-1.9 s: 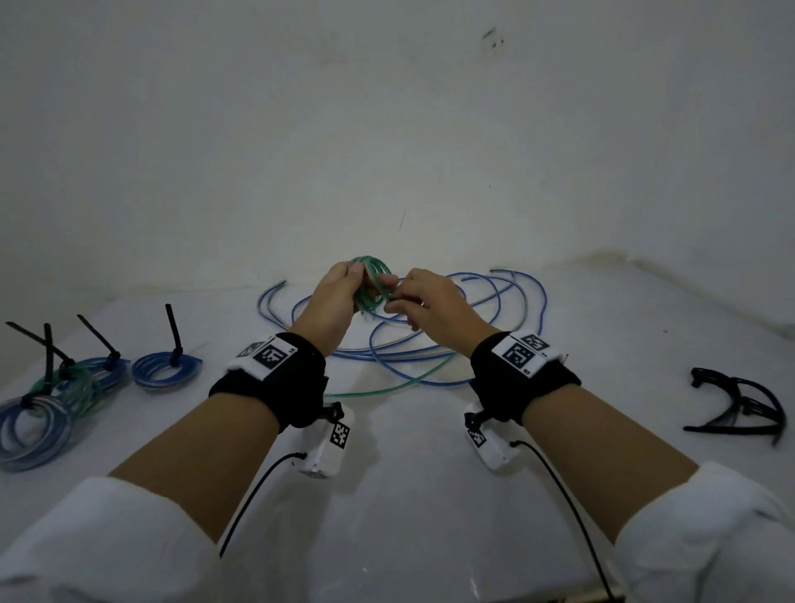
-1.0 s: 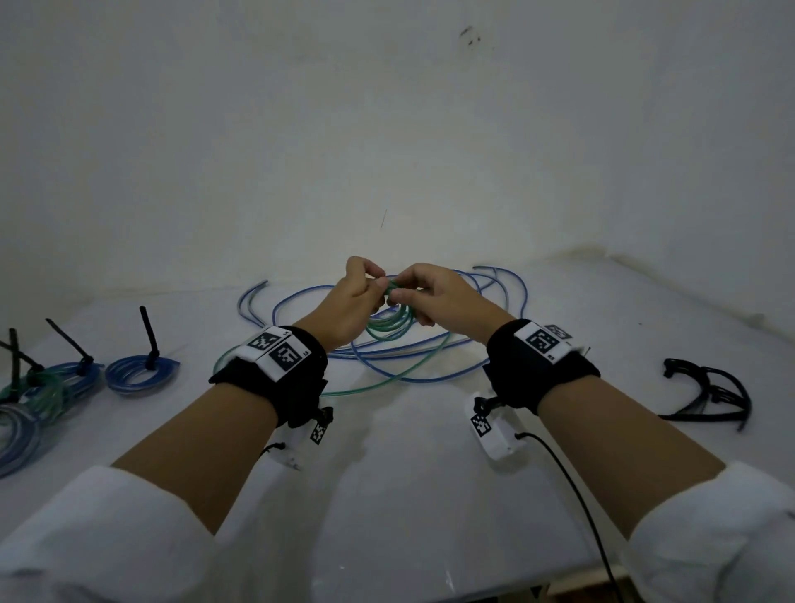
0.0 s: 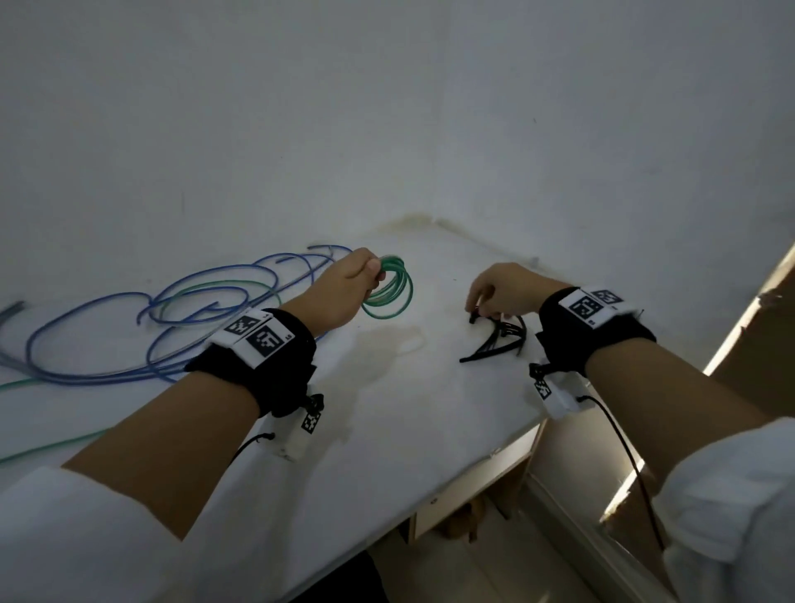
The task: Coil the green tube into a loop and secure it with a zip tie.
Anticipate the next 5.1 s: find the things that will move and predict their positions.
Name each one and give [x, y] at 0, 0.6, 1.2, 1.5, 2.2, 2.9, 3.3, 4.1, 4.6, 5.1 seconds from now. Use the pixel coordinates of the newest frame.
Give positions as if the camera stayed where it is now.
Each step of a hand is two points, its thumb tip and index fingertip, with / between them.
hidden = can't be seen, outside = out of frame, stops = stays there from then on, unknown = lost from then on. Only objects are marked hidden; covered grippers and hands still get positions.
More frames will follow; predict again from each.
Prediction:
green tube: [389, 286] [389, 293] [328, 285] [251, 278] [172, 279] [157, 282] [140, 288] [158, 294] [170, 298] [202, 316]
black zip tie: hidden hidden [392, 254] [272, 244] [169, 236] [164, 238] [145, 269] [149, 274] [162, 271] [208, 273]
left hand: [375, 259]/[380, 281] [378, 264]/[382, 288] [312, 258]/[321, 276] [229, 250]/[241, 258] [144, 248]/[145, 248] [132, 244]/[131, 251] [123, 249]/[121, 257] [145, 259]/[140, 266] [159, 263]/[168, 262] [194, 280]/[203, 283]
right hand: [484, 310]/[470, 311] [501, 353]/[492, 347] [401, 269]/[391, 268] [280, 261]/[271, 261] [180, 251]/[167, 247] [172, 244]/[174, 236] [156, 255]/[160, 260] [159, 260]/[164, 266] [175, 252]/[171, 249] [227, 242]/[223, 247]

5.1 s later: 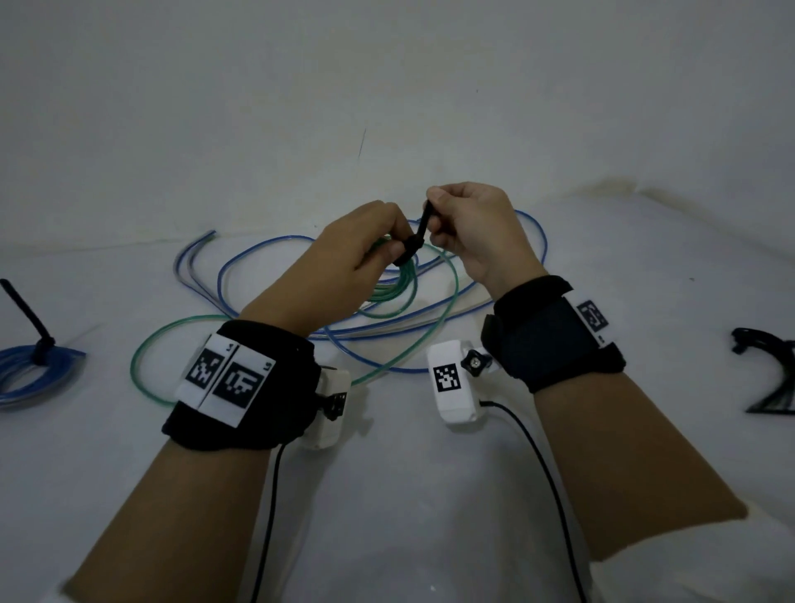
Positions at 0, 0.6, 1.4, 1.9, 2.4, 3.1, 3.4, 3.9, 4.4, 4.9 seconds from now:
green tube: [394, 286] [430, 296] [253, 264] [27, 345] outside outside stops
black zip tie: [419, 236] [445, 247] [204, 162] outside outside outside stops
green tube: [410, 347] [410, 347] [410, 347] [410, 347] [410, 347] [410, 347] [410, 347] [363, 338] [338, 260] [356, 221]
left hand: [395, 241]/[405, 247] [430, 255]/[427, 264] [227, 213]/[251, 220] outside outside [157, 292]/[163, 282] [325, 341]/[331, 326] [279, 361]/[281, 370] [262, 284]/[272, 298] [257, 290]/[256, 306]
right hand: [429, 195]/[426, 202] [439, 210]/[441, 217] [244, 222]/[254, 249] [33, 330]/[24, 328] [1, 391]/[6, 383] [294, 350]/[305, 345] [383, 375]/[387, 360] [421, 323]/[423, 318] [403, 261]/[398, 260] [456, 197]/[433, 202]

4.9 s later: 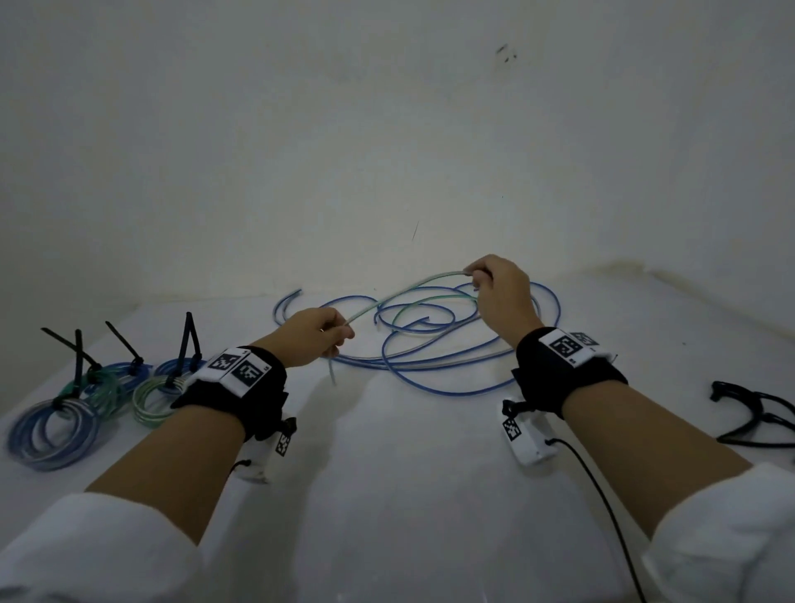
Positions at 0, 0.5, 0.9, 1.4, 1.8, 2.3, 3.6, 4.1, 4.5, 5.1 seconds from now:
green tube: [416, 285] [397, 298] [399, 318] [402, 324] [390, 300] [380, 287] [395, 305] [374, 309] [371, 288] [377, 290]
left hand: [347, 327]/[346, 337] [356, 280]/[375, 281] [390, 312]/[387, 329] [386, 313]/[394, 338] [371, 281]/[380, 297] [361, 272]/[363, 265] [388, 296]/[389, 317] [367, 291]/[372, 308] [362, 267]/[381, 278] [379, 288]/[378, 287]
right hand: [483, 272]/[467, 275] [448, 313]/[442, 312] [418, 313]/[407, 322] [415, 315]/[419, 320] [428, 315]/[433, 306] [431, 325]/[424, 322] [410, 301]/[417, 308] [427, 316]/[421, 317] [437, 319]/[429, 324] [428, 325]/[413, 325]

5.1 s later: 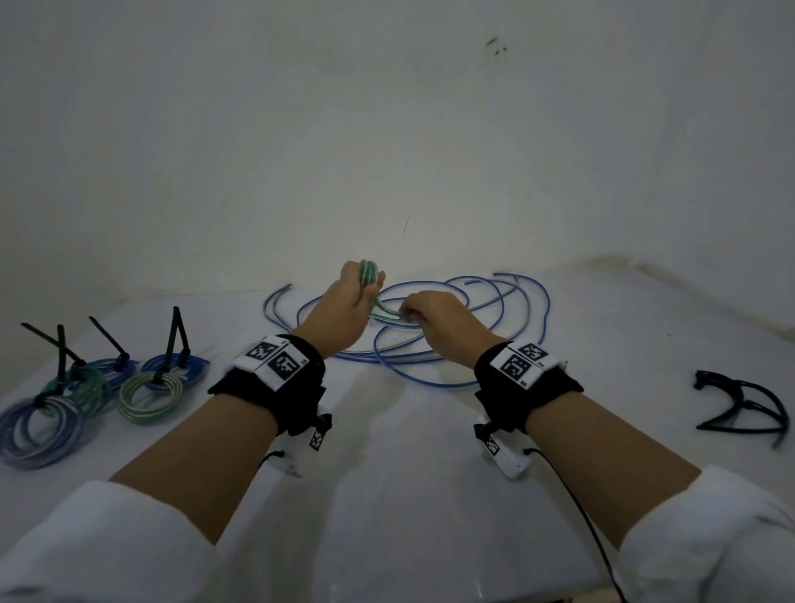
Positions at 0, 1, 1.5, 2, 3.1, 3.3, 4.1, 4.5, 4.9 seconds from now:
green tube: [370, 281] [384, 301] [380, 308] [368, 284] [385, 309] [380, 308] [354, 278] [357, 274] [375, 279]
left hand: [371, 280]/[371, 279] [377, 299]/[378, 310] [377, 300]/[382, 308] [351, 267]/[370, 272] [386, 319]/[386, 322] [381, 314]/[379, 321] [351, 267]/[364, 270] [354, 270]/[364, 272] [373, 274]/[384, 270]
right hand: [420, 317]/[406, 318] [395, 310]/[398, 300] [405, 296]/[405, 297] [440, 320]/[432, 307] [411, 308]/[405, 309] [409, 311]/[408, 309] [434, 307]/[431, 294] [409, 319]/[401, 314] [389, 306]/[389, 312]

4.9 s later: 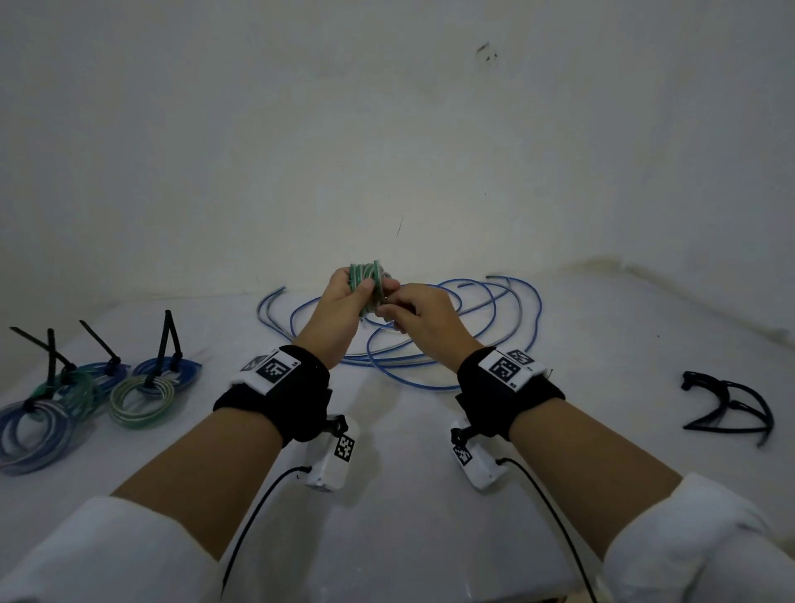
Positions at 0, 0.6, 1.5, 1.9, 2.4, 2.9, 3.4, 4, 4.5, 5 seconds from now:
green tube: [366, 282] [399, 316] [552, 330] [631, 341] [630, 346] [568, 335] [452, 322] [385, 283] [371, 279] [374, 286]
black zip tie: hidden hidden hidden hidden hidden [622, 330] [479, 285] [403, 254] [387, 272] [389, 279]
left hand: [365, 277]/[376, 273] [398, 295]/[401, 301] [548, 298]/[544, 319] [617, 309]/[613, 332] [608, 312]/[613, 337] [550, 302]/[545, 305] [441, 284]/[436, 288] [378, 262]/[374, 260] [367, 261]/[368, 249] [371, 268]/[374, 259]
right hand: [381, 309]/[381, 315] [401, 289]/[391, 279] [553, 305]/[559, 297] [741, 403]/[733, 400] [739, 435]/[728, 427] [626, 331]/[621, 332] [476, 300]/[471, 294] [405, 254]/[406, 254] [392, 262]/[397, 269] [391, 268]/[398, 277]

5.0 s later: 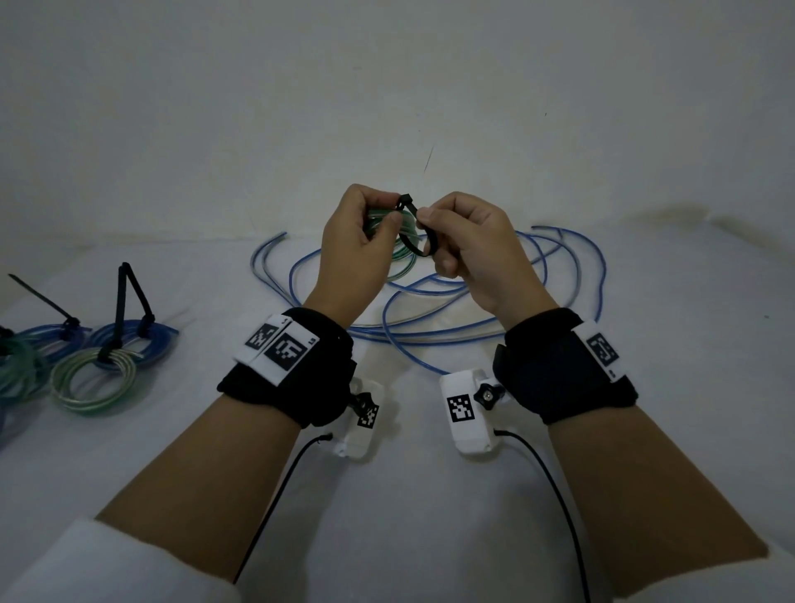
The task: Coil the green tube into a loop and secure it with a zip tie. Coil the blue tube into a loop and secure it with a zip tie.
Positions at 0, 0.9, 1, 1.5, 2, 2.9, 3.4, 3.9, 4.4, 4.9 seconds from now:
green tube: [396, 244] [415, 265] [427, 281] [465, 311] [377, 270] [41, 403] [48, 418] stops
black zip tie: [417, 230] [444, 247] [454, 249] [482, 258] [385, 208] [66, 316] [74, 340] stops
blue tube: [386, 313] [386, 313] [386, 313] [386, 313] [386, 313] [386, 313] [386, 313] [386, 313] [409, 310] [435, 239]
left hand: [392, 214]/[397, 201] [416, 244]/[440, 238] [430, 254]/[450, 250] [467, 260]/[474, 269] [369, 219]/[375, 221] [36, 355]/[51, 344] [27, 334]/[43, 320] [298, 294]/[301, 283] [381, 335]/[393, 310] [372, 296]/[374, 295]
right hand: [421, 215]/[431, 229] [451, 211]/[458, 212] [466, 213]/[471, 214] [488, 226]/[496, 225] [416, 220]/[418, 239] [72, 384]/[75, 370] [100, 381]/[98, 379] [375, 354]/[389, 349] [449, 340]/[436, 341] [485, 231]/[488, 242]

